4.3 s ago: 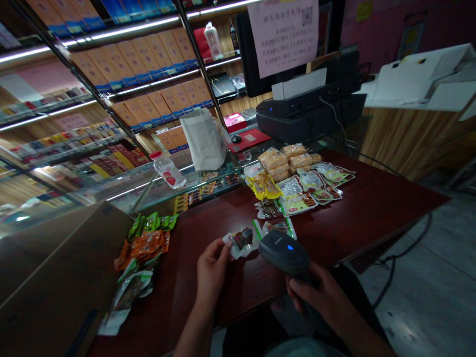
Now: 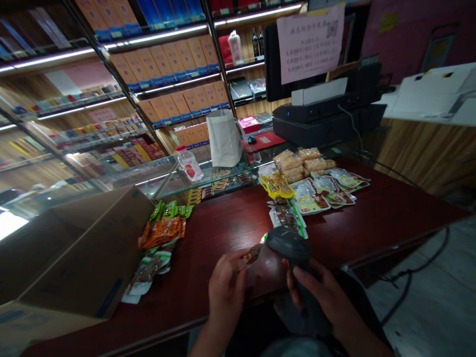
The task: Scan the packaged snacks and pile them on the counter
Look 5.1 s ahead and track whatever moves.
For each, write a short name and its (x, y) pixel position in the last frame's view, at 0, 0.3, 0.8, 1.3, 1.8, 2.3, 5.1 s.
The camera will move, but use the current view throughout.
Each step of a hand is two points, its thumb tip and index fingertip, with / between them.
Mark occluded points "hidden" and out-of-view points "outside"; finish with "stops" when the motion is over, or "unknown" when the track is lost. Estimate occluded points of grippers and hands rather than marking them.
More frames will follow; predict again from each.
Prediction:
black handheld barcode scanner: (296, 263) (297, 247) (296, 242) (300, 245) (309, 249) (297, 260) hidden
clear snack packet with green edge: (254, 253) (260, 249) (270, 257) (275, 261) (261, 245) (252, 237) (287, 219)
left hand: (245, 266)/(249, 265) (245, 269)/(255, 274) (259, 272)/(255, 266) (257, 272)/(265, 257) (253, 248)/(253, 255) (248, 246)/(245, 250) (136, 273)/(143, 264)
right hand: (291, 267)/(288, 273) (292, 248)/(286, 248) (282, 254)/(287, 250) (288, 256)/(291, 255) (300, 254)/(297, 248) (294, 267)/(291, 274) unknown

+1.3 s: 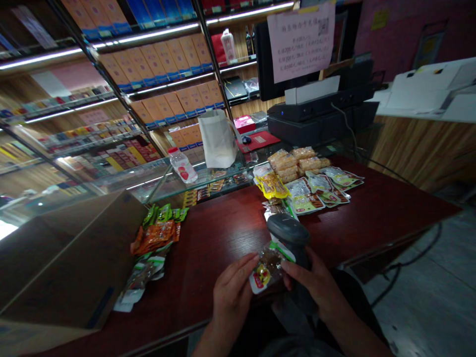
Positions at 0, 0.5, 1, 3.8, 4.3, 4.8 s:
black handheld barcode scanner: (293, 248) (303, 251) (290, 263) hidden (282, 241) (272, 226)
clear snack packet with green edge: (269, 265) (256, 248) (246, 240) (282, 220) hidden hidden
clear snack packet with green edge: hidden hidden hidden (130, 280) (225, 249) (224, 237)
left hand: (251, 276)/(259, 261) (246, 252)/(247, 258) (242, 250)/(240, 253) (127, 282)/(134, 272) (222, 258)/(230, 243) (222, 247)/(219, 243)
right hand: (281, 260)/(285, 258) (293, 257)/(292, 250) (288, 271)/(285, 277) unknown

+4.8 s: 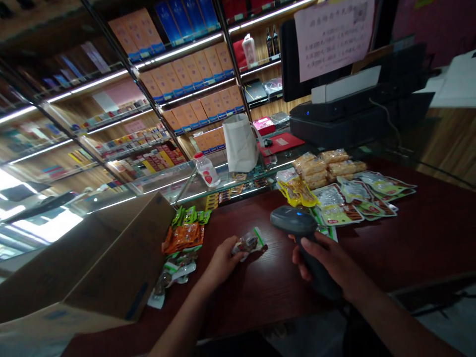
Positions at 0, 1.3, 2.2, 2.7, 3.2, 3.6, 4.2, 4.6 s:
black handheld barcode scanner: (304, 239) (294, 245) (411, 259) (388, 257) (367, 255) (361, 257) (350, 262) (326, 280)
clear snack packet with green edge: (249, 243) (239, 221) (302, 218) stops
clear snack packet with green edge: hidden hidden hidden (181, 268) (222, 264) (234, 265) (248, 251) (255, 245)
left hand: (246, 252)/(243, 248) (236, 228)/(234, 231) (290, 212)/(283, 218) (202, 271)/(197, 259) (228, 275)/(216, 263) (233, 271)/(225, 263) (243, 258)/(237, 252) (245, 250)/(240, 247)
right hand: (299, 238)/(296, 247) (293, 243)/(288, 251) (420, 254)/(383, 255) unknown

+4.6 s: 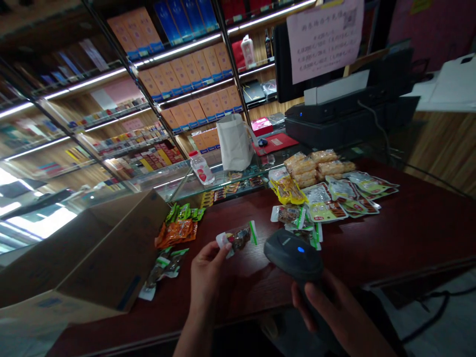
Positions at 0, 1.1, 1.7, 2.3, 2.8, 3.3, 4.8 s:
black handheld barcode scanner: (300, 270) (378, 260) (384, 266) (349, 259) (346, 257) (334, 259) (287, 254)
clear snack packet with green edge: (239, 239) (286, 211) (290, 211) stops
clear snack packet with green edge: hidden hidden hidden (159, 271) (218, 252) (231, 257) (244, 222)
left hand: (231, 245)/(228, 242) (284, 208)/(272, 211) (287, 206)/(276, 209) (170, 266)/(162, 270) (210, 264)/(218, 247) (230, 264)/(222, 255) (244, 233)/(240, 231)
right hand: (304, 279)/(299, 302) (384, 254)/(353, 251) (388, 262)/(358, 261) (354, 262)/(337, 267) (343, 254)/(328, 254) (331, 257)/(319, 259) (284, 255)/(283, 269)

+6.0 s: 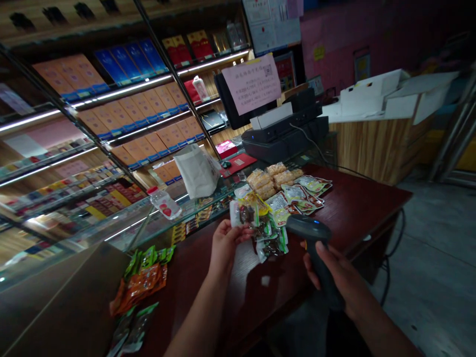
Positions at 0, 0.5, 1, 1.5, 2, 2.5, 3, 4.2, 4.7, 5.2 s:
black handheld barcode scanner: (315, 247) (320, 247) (298, 253) (268, 271) (266, 272) (265, 274) (266, 276) (298, 253) (311, 246) (308, 248)
clear snack packet with green edge: (245, 213) (256, 219) (263, 222) stops
clear snack packet with green edge: (138, 329) (138, 329) (141, 323) (128, 326) (207, 286) (206, 291) (220, 282) (239, 272) (246, 244) (252, 266)
left hand: (245, 225)/(236, 227) (253, 230)/(244, 228) (155, 313)/(145, 310) (131, 328)/(122, 328) (192, 316)/(202, 297) (210, 303)/(200, 303) (215, 295)/(215, 294) (234, 281)/(235, 282) (244, 247)/(242, 250) (246, 263)/(244, 268)
right hand: (314, 242)/(304, 247) (320, 241)/(309, 246) (295, 248)/(290, 257) (263, 271)/(266, 284) (260, 274)/(264, 285) (261, 275)/(265, 288) (263, 281)/(267, 291) (293, 253)/(290, 260) (307, 243)/(299, 246) (303, 244)/(296, 247)

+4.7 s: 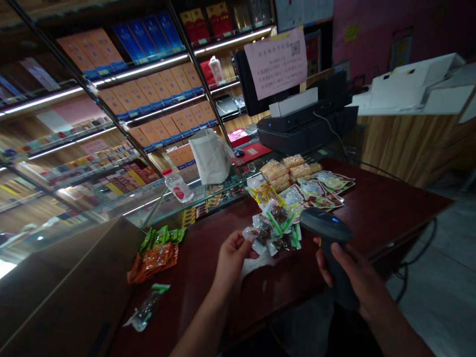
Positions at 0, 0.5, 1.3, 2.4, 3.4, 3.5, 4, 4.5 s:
black handheld barcode scanner: (332, 245) (327, 246) (320, 248) (309, 253) (300, 259) (300, 260) (300, 265) (284, 269)
clear snack packet with green edge: (261, 235) (264, 257) (275, 247) (260, 241) (253, 246) stops
clear snack packet with green edge: (148, 306) (148, 306) (148, 306) (148, 306) (152, 298) (158, 301) (205, 289) (253, 309)
left hand: (257, 238)/(253, 239) (257, 253)/(254, 257) (273, 245)/(264, 247) (254, 238)/(246, 251) (163, 303)/(161, 298) (162, 304)/(165, 297) (213, 284)/(217, 272) (250, 310)/(255, 315)
right hand: (329, 242)/(316, 243) (324, 242)/(313, 243) (316, 245)/(308, 249) (305, 251)/(300, 257) (294, 257)/(291, 258) (295, 257)/(290, 258) (295, 267)/(290, 267) (281, 277)/(281, 284)

